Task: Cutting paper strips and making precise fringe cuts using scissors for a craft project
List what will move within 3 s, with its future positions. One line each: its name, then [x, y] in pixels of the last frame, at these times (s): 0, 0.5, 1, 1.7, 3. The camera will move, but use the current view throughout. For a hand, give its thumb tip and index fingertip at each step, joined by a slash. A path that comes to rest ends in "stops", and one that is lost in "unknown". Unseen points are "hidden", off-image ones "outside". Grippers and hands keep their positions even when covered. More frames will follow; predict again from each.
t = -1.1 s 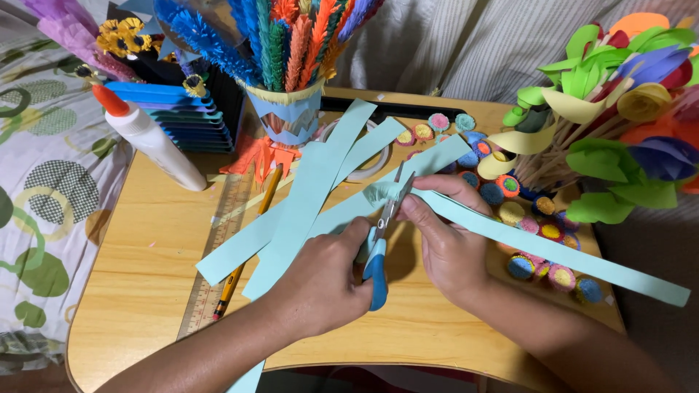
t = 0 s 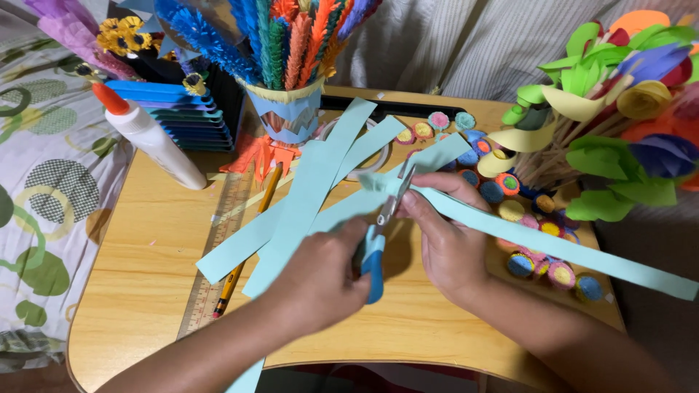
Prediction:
blue-handled scissors: [382, 226] [334, 238] [343, 230] [345, 232] [329, 216]
fringed light blue paper strip: [526, 238] [543, 252] [496, 275] stops
left hand: [361, 273]/[384, 223] [287, 256]/[281, 247] [305, 251]/[297, 246] [334, 223]/[313, 224] [391, 247]/[387, 244]
right hand: [409, 195]/[416, 183] [439, 213]/[453, 200] [420, 260]/[404, 238] [515, 227]/[515, 206] [503, 234]/[504, 200]

